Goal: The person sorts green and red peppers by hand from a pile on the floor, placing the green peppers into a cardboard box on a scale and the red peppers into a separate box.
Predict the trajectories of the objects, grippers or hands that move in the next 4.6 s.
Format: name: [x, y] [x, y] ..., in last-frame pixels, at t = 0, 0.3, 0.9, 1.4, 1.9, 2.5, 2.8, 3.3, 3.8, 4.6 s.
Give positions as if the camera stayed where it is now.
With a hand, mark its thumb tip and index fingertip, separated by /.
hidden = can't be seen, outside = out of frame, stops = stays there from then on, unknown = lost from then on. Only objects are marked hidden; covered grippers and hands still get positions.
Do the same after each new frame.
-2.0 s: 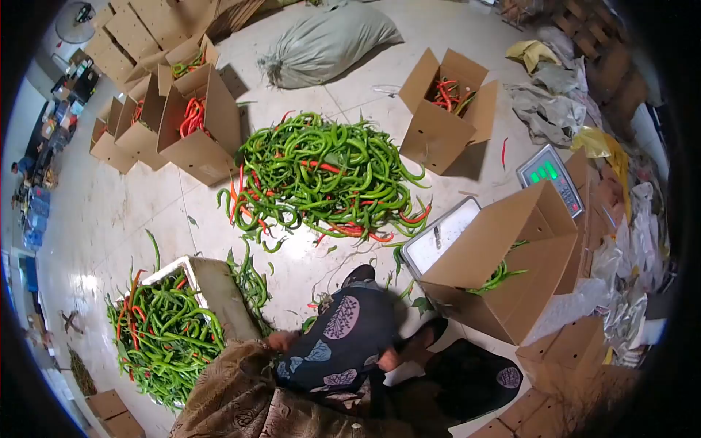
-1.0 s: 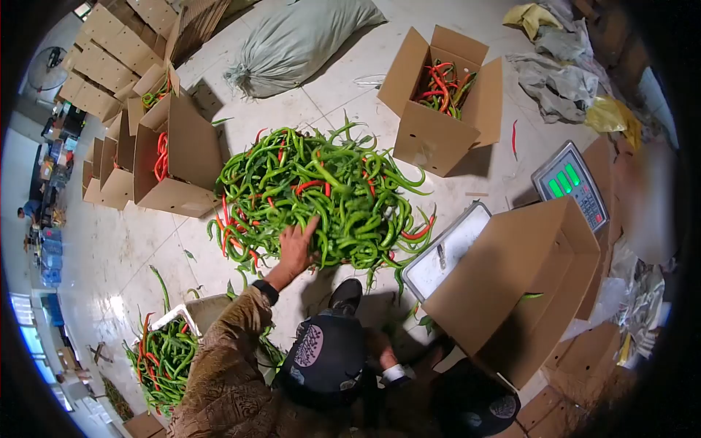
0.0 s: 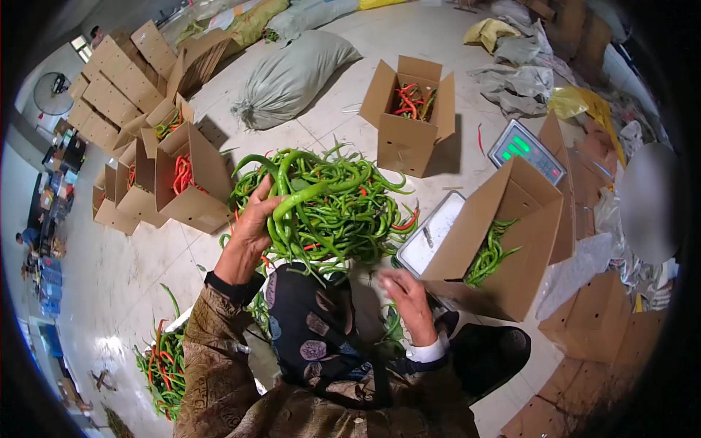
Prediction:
bunch of green peppers: [294, 199] [343, 250] [361, 301] [373, 309] [381, 318] [382, 331] [382, 320] [400, 311] [398, 308] [411, 306]
left hand: [290, 197]/[288, 169] [343, 255]/[335, 213] [357, 312]/[351, 275] [345, 308]/[342, 283] [357, 295]/[351, 277] [361, 290]/[360, 277] [357, 287]/[354, 273] [364, 297]/[362, 282] [341, 303]/[349, 265] [343, 304]/[359, 287]
right hand: [384, 282]/[381, 271] [356, 280]/[352, 267] [375, 314]/[372, 308] [423, 314]/[423, 314] [388, 348]/[389, 336] [394, 371]/[394, 357] [404, 353]/[400, 347] [440, 331]/[433, 333] [443, 312]/[439, 299] [417, 333]/[400, 303]

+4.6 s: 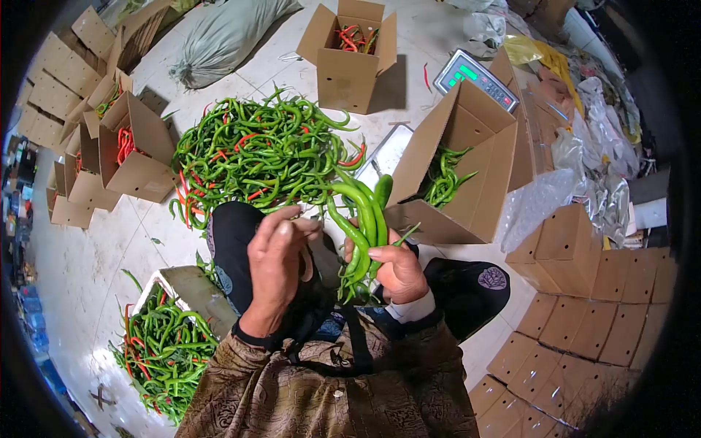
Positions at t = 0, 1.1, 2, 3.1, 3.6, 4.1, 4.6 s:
bunch of green peppers: [365, 228] [364, 227] [499, 154] [501, 161] [453, 168] stops
green pepper: hidden [333, 226] hidden [250, 101] hidden hidden hidden
left hand: [285, 225]/[301, 206] [329, 222]/[330, 223] [239, 165]/[244, 159] [213, 125]/[219, 113] [149, 267]/[147, 269] [150, 364]/[148, 368] [223, 221]/[227, 198]
right hand: [374, 251]/[350, 222] [359, 247]/[353, 219] [519, 170]/[478, 140] [518, 161]/[497, 144] [479, 142]/[480, 140] [462, 147]/[452, 144] [355, 235]/[349, 236]

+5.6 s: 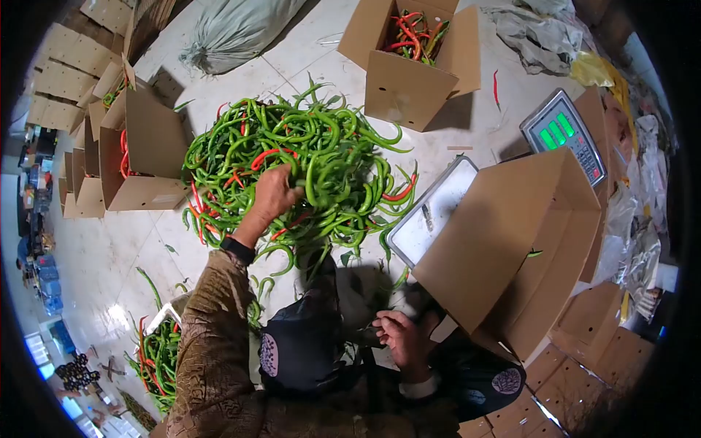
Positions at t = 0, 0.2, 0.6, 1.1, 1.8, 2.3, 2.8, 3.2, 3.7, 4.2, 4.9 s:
bunch of green peppers: [326, 181] [313, 188] [311, 192] [322, 186] [295, 172] [208, 182] [259, 341] [285, 356] [271, 335] [273, 329] [317, 323]
long green pepper: hidden hidden hidden hidden hidden [173, 252] [239, 401] [251, 409] [245, 376] [259, 369] [314, 365]
orange-tipped pepper sprig: hidden hidden hidden hidden hidden hidden hidden [316, 426] [318, 386] [333, 375] hidden
left hand: [301, 191]/[295, 173] [294, 191]/[283, 162] [300, 227]/[282, 173] [300, 216]/[304, 169] [274, 197]/[267, 163] [182, 201]/[213, 167] [284, 387]/[284, 306] [301, 399]/[302, 337] [259, 343]/[280, 317] [266, 329]/[277, 312] [316, 326]/[321, 308]
right hand: [385, 319]/[377, 315] [380, 323]/[375, 318] [387, 318]/[379, 315] [383, 318]/[378, 312] [383, 320]/[375, 315] [387, 334]/[378, 322] [313, 406]/[342, 371] [366, 379]/[373, 352] [405, 350]/[421, 330] [378, 397]/[369, 394] [326, 373]/[337, 360]

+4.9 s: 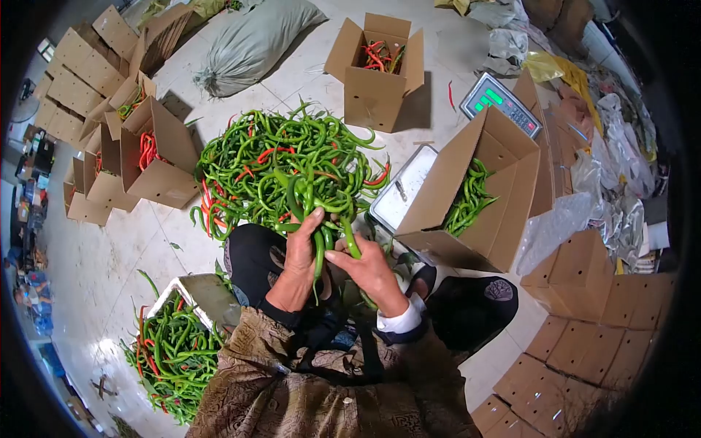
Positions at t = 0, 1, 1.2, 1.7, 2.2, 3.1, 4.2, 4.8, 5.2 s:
bunch of green peppers: [321, 208] [355, 239] [356, 241] [362, 251] [361, 257] [364, 258] [482, 217] [470, 197] [470, 197]
long green pepper: [319, 257] [340, 288] [340, 288] [337, 293] [339, 286] hidden [334, 283] [339, 274] [351, 267]
orange-tipped pepper sprig: hidden [365, 301] [362, 301] [353, 300] [360, 304] hidden [360, 259] [386, 255] [368, 268]
left hand: [321, 210]/[323, 203] [365, 249]/[364, 228] [367, 250]/[367, 234] [369, 257]/[372, 249] [364, 252]/[367, 245] [348, 243]/[355, 234] [335, 227]/[333, 204] [338, 217]/[343, 187] [332, 232]/[330, 210]
right hand: [329, 255]/[338, 250] [371, 238]/[368, 222] [373, 234]/[367, 221] [381, 229]/[377, 221] [373, 233]/[365, 232] [369, 272]/[368, 265] [509, 248]/[504, 227] [418, 276]/[428, 251] [367, 293]/[366, 289]

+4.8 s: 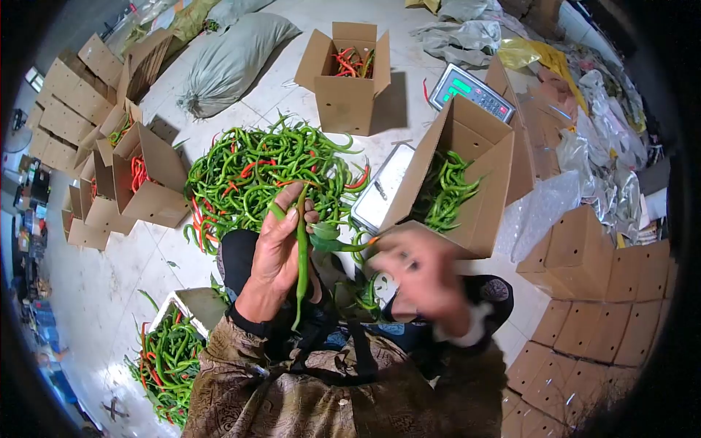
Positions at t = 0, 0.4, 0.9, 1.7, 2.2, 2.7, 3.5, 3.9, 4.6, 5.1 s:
long green pepper: [302, 266] [317, 261] [308, 291] [326, 268] [255, 271] [312, 64] hidden hidden hidden hidden
orange-tipped pepper sprig: [345, 245] [334, 260] [323, 275] [144, 365] hidden hidden hidden hidden hidden hidden
bunch of red peppers: hidden hidden hidden hidden hidden hidden [294, 174] [303, 180] [265, 175] [285, 211]
left hand: [293, 212]/[301, 186] [294, 228]/[295, 209] [317, 262]/[323, 250] [156, 381]/[142, 369] [267, 303]/[266, 284] [288, 58]/[297, 71] [289, 187]/[290, 176] [294, 180]/[293, 172] [262, 189]/[263, 186] [278, 223]/[278, 223]
right hand: [377, 263]/[387, 238] [334, 285]/[334, 281] [334, 308]/[333, 299] [338, 292]/[334, 298] [284, 306]/[287, 300] [351, 258]/[348, 256] [355, 255]/[351, 255] [351, 256]/[348, 255] [350, 250]/[347, 253] [319, 234]/[317, 235]

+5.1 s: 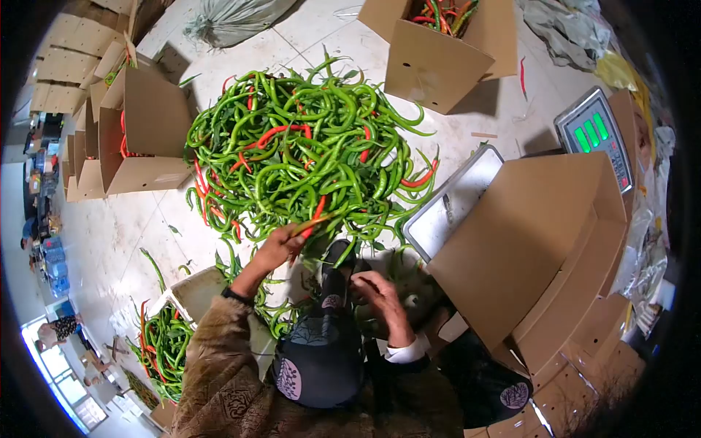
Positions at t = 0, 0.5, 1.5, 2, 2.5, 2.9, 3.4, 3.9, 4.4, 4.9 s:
bunch of red peppers: [314, 219] [354, 255] [404, 270] [423, 248] [434, 251] [405, 248] [411, 246] [406, 246] [409, 247] [398, 248]
curved red pepper: [423, 180] [423, 180] [428, 176] [430, 256] [438, 250] [410, 247] [418, 236] [412, 239] [414, 240] [404, 242]
red pepper: [366, 145] [366, 145] [366, 145] [366, 145] [347, 121] [376, 214] [398, 273] [392, 276] [394, 277] [384, 279]
left hand: [302, 237]/[302, 233] [326, 280]/[333, 260] [410, 192]/[416, 185] [404, 259]/[400, 250] [346, 138]/[337, 125] [360, 242]/[358, 229] [331, 155]/[322, 139] [333, 246]/[348, 220] [337, 204]/[331, 202] [334, 212]/[338, 198]
right hand: [358, 280]/[354, 274] [342, 286]/[341, 263] [399, 282]/[400, 269] [412, 254]/[407, 256] [413, 257]/[411, 259] [396, 255]/[392, 248] [406, 252]/[402, 250] [400, 257]/[398, 252] [402, 260]/[400, 254] [394, 260]/[391, 257]

